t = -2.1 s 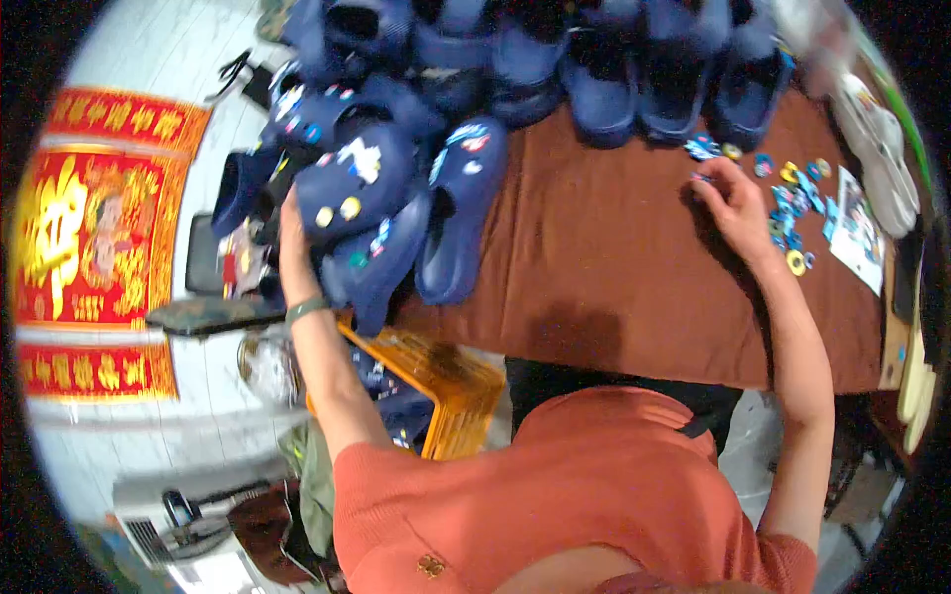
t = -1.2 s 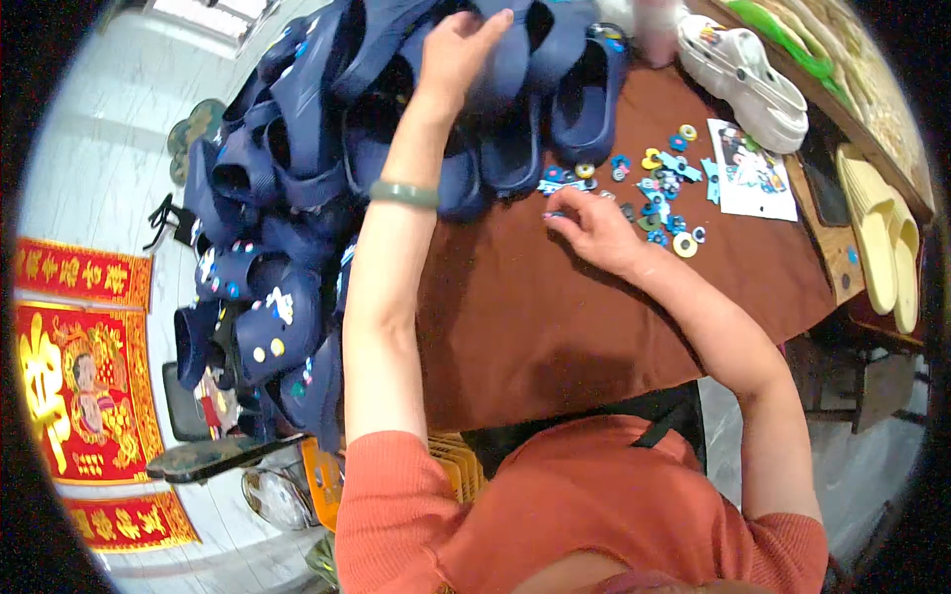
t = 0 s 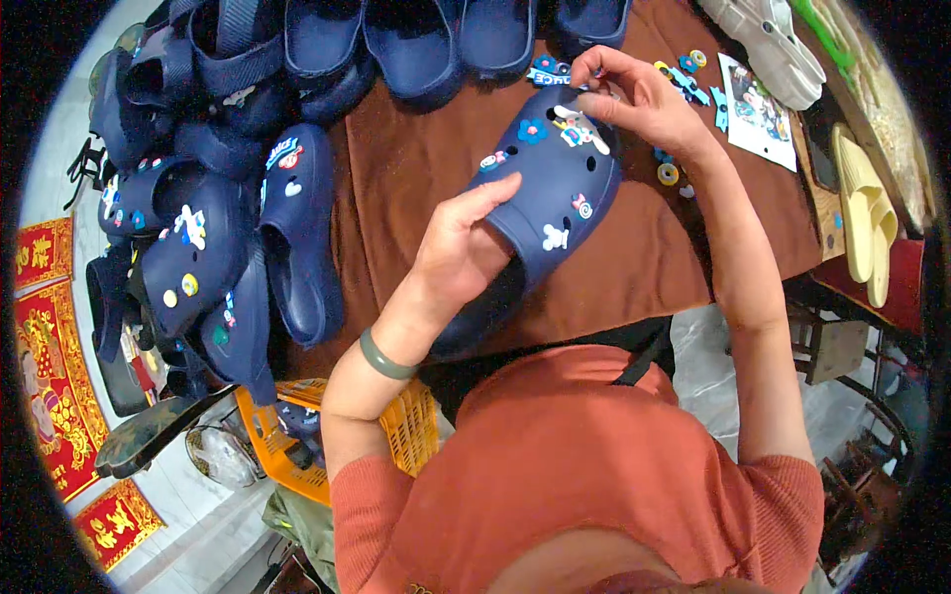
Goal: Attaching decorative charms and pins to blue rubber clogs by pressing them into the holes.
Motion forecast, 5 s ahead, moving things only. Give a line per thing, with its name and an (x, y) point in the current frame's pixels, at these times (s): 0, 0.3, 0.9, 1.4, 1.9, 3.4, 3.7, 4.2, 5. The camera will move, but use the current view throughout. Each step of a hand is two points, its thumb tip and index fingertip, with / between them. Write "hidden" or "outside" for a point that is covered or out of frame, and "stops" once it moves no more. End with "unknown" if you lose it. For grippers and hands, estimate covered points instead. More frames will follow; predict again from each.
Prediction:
blue rubber clog: (528, 215) (521, 213) (515, 217) (517, 213) (517, 213) (493, 204) (494, 200) (496, 201) (507, 193)
white cartoon dog charm: (580, 131) (577, 124) (583, 130) hidden hidden hidden hidden hidden (667, 223)
pink and blue lollipop charm: (582, 206) (581, 201) (584, 203) (586, 204) (585, 197) hidden hidden hidden (640, 252)
small white bear charm: (556, 236) (555, 229) (560, 232) (558, 230) (556, 230) (536, 195) (534, 195) hidden hidden
blue flower charm: (532, 131) (531, 125) (532, 127) (534, 126) (533, 126) (498, 109) (493, 107) (494, 107) (508, 105)
pink and blue lollipop charm: (493, 160) (493, 154) (496, 155) (495, 154) (494, 154) (465, 141) (461, 139) (461, 139) (473, 140)
left hand: (508, 164)/(548, 157) (512, 164)/(557, 155) (514, 169)/(551, 159) (510, 169)/(556, 166) (502, 167)/(540, 162) (469, 154)/(509, 138) (463, 153)/(502, 135) (462, 152)/(505, 135) (487, 167)/(518, 157)
right hand: (580, 109)/(577, 88) (583, 163)/(550, 91) (541, 144)/(570, 116) (559, 201)/(606, 156) (591, 231)/(577, 172) (532, 213)/(527, 175) (531, 208)/(525, 185) (541, 203)/(538, 186) (607, 85)/(613, 77)

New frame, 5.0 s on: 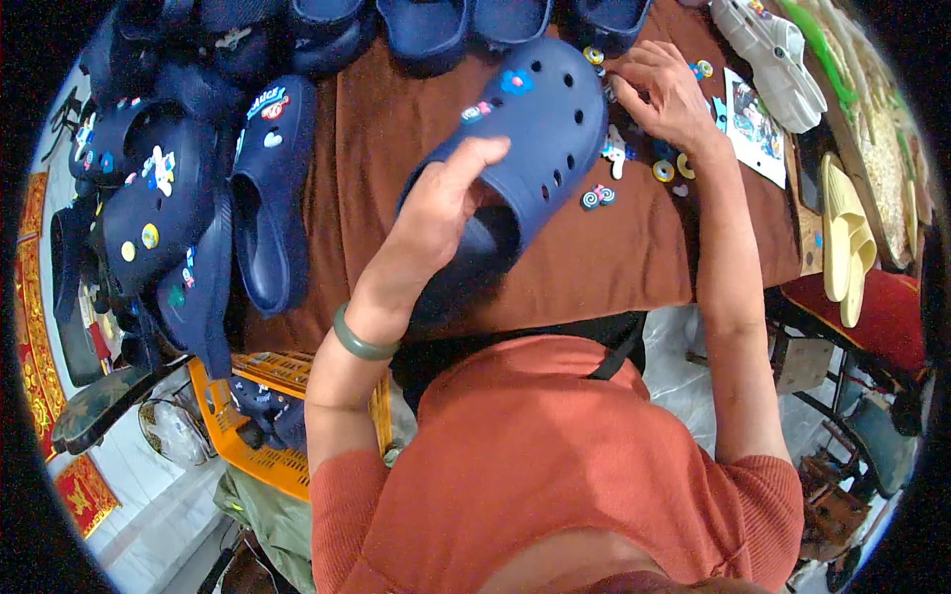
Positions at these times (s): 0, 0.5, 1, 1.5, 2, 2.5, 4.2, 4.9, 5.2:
blue rubber clog: (502, 171) (527, 196) (512, 191) (505, 193) (501, 191) (500, 192) (433, 127) (426, 99) (444, 107)
blue flower charm: (517, 82) (601, 129) hidden hidden hidden hidden hidden hidden hidden
pink and blue lollipop charm: (475, 111) (550, 123) (542, 125) (537, 126) (546, 126) (543, 123) hidden hidden hidden
left hand: (487, 140)/(517, 136) (553, 148)/(566, 160) (513, 167)/(533, 138) (511, 163)/(522, 135) (521, 155)/(524, 138) (516, 156)/(523, 138) (343, 78)/(366, 58) (322, 94)/(360, 72) (353, 93)/(390, 73)
right hand: (614, 80)/(620, 74) (606, 164)/(571, 114) (571, 98)/(562, 93) (542, 134)/(538, 121) (548, 139)/(554, 120) (543, 128)/(546, 115) (659, 190)/(655, 170) (589, 137)/(586, 93) (533, 53)/(540, 32)

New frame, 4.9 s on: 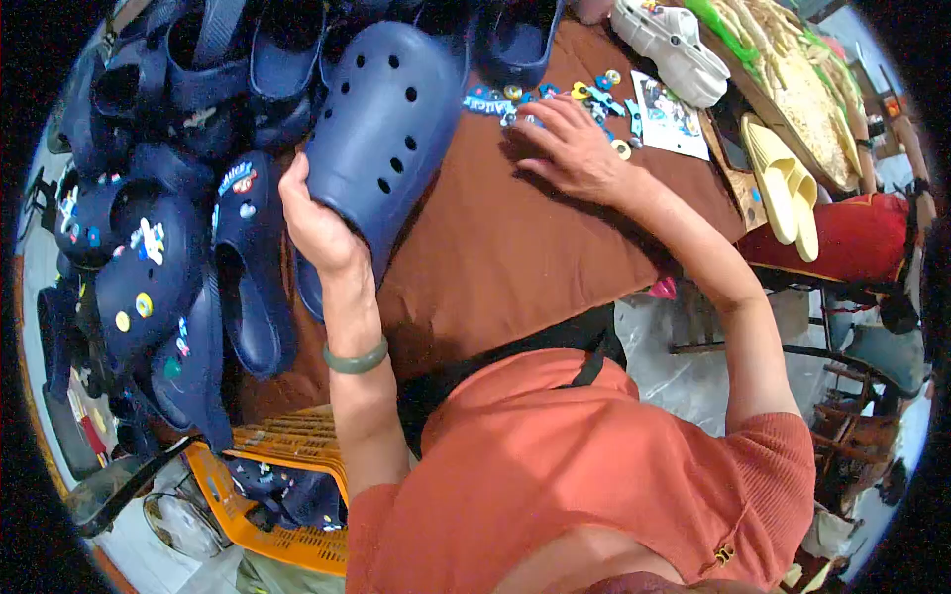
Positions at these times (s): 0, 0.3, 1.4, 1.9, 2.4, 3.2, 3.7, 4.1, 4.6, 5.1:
blue rubber clog: (374, 156) (391, 160) (435, 200) stops
round yellow charm: hidden hidden (535, 91) (535, 91) (535, 91) (539, 108) (515, 135) stops
left hand: (287, 162)/(315, 140) (312, 159)/(340, 137) (414, 159)/(446, 169) unknown
right hand: (520, 163)/(509, 124) (458, 100)/(462, 79) (556, 86)/(564, 85) (540, 95)/(548, 92) (539, 97)/(538, 77) (530, 119)/(532, 100) (530, 146)/(522, 135) (543, 151)/(523, 141) (529, 145)/(523, 126) (528, 147)/(522, 133)

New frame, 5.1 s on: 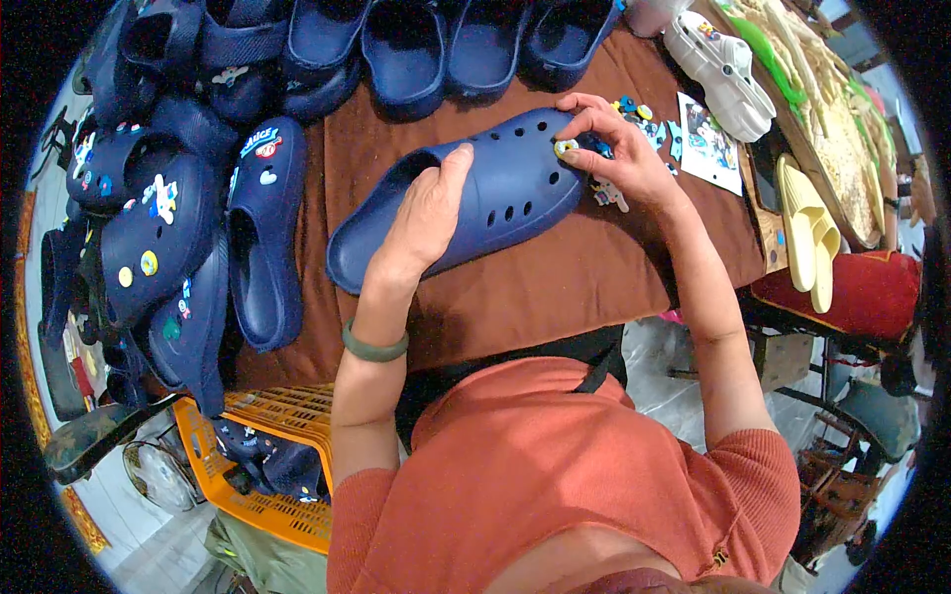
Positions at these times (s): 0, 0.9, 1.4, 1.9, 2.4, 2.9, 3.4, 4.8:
left hand: (460, 142)/(480, 186) (456, 147)/(476, 179) (455, 147)/(480, 173) (462, 146)/(479, 173) (456, 147)/(471, 176) (462, 166)/(466, 157) (464, 149)/(477, 172) (468, 149)/(479, 179)
right hand: (569, 156)/(565, 141) (559, 151)/(554, 104) (558, 150)/(550, 112) (559, 147)/(555, 113) (558, 150)/(556, 113) (559, 149)/(557, 115) (559, 148)/(556, 113) (562, 158)/(561, 139)

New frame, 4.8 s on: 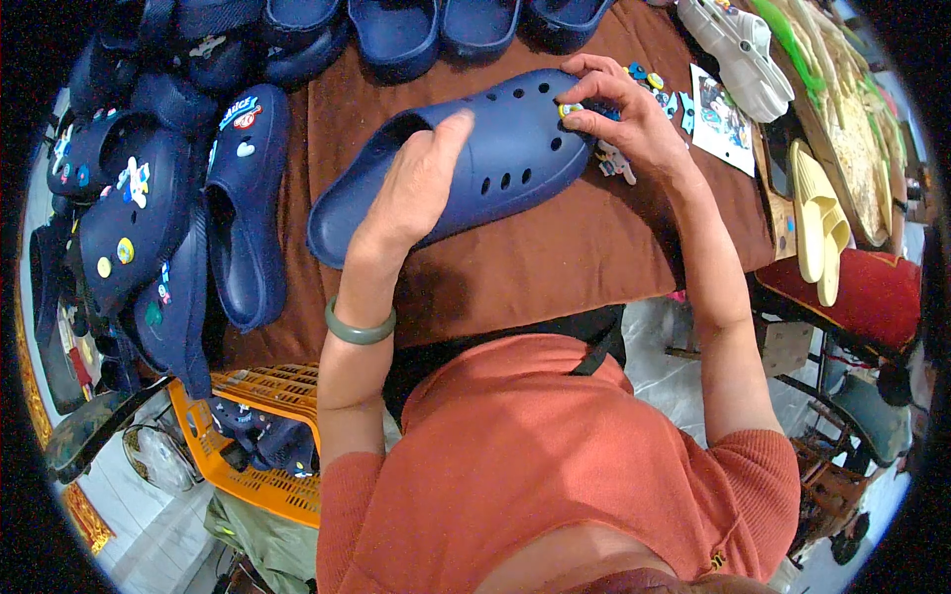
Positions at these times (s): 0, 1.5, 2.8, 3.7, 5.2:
left hand: (461, 111)/(475, 144) (465, 149)/(478, 133) (474, 140)/(467, 136) (460, 140)/(467, 129) (509, 149)/(521, 139)
right hand: (567, 124)/(566, 104) (567, 121)/(569, 98) (597, 90)/(607, 74) (612, 112)/(599, 87) (599, 98)/(591, 86)

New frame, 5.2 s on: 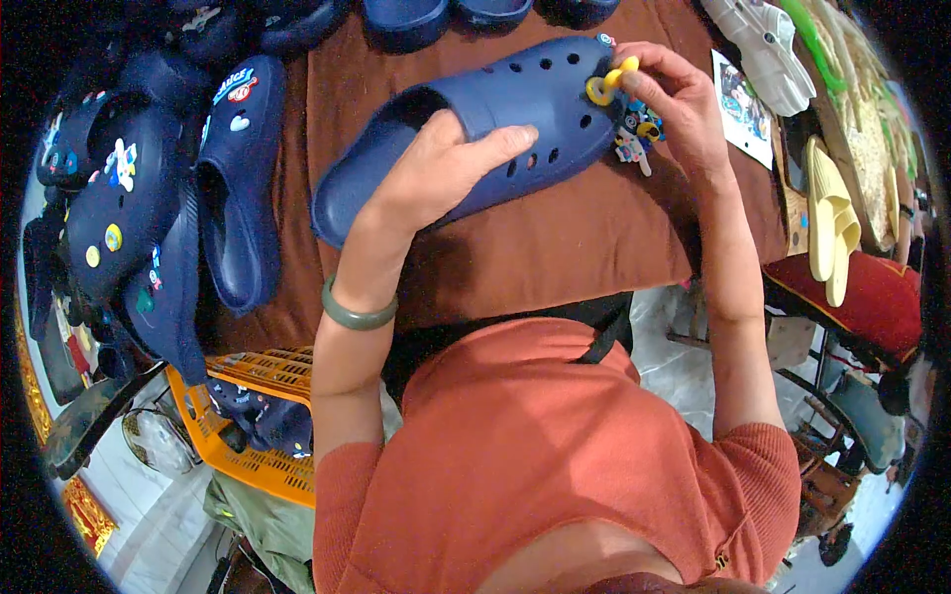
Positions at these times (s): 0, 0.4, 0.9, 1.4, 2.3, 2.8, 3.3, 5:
blue rubber clog: (473, 137) (472, 141) (471, 142) (471, 138) (464, 143) (500, 126) (481, 112) (511, 152)
round yellow charm: (599, 91) hidden hidden hidden hidden (597, 91) (561, 66) (591, 146)
yellow heart charm: (621, 70) (564, 163) (551, 151) (552, 148) (546, 147) (545, 157) (516, 136) (529, 200)
left hand: (525, 122)/(537, 113) (521, 113)/(537, 114) (532, 135)/(545, 127) (543, 140)/(548, 112) (537, 149)/(537, 122) (520, 142)/(521, 138) (491, 121)/(489, 116) (502, 183)/(509, 152)
right hand: (621, 74)/(612, 61) (572, 175)/(576, 152) (552, 165)/(574, 118) (551, 169)/(556, 130) (556, 148)/(557, 100) (664, 34)/(664, 42) (613, 62)/(609, 44) (615, 41)/(620, 25)

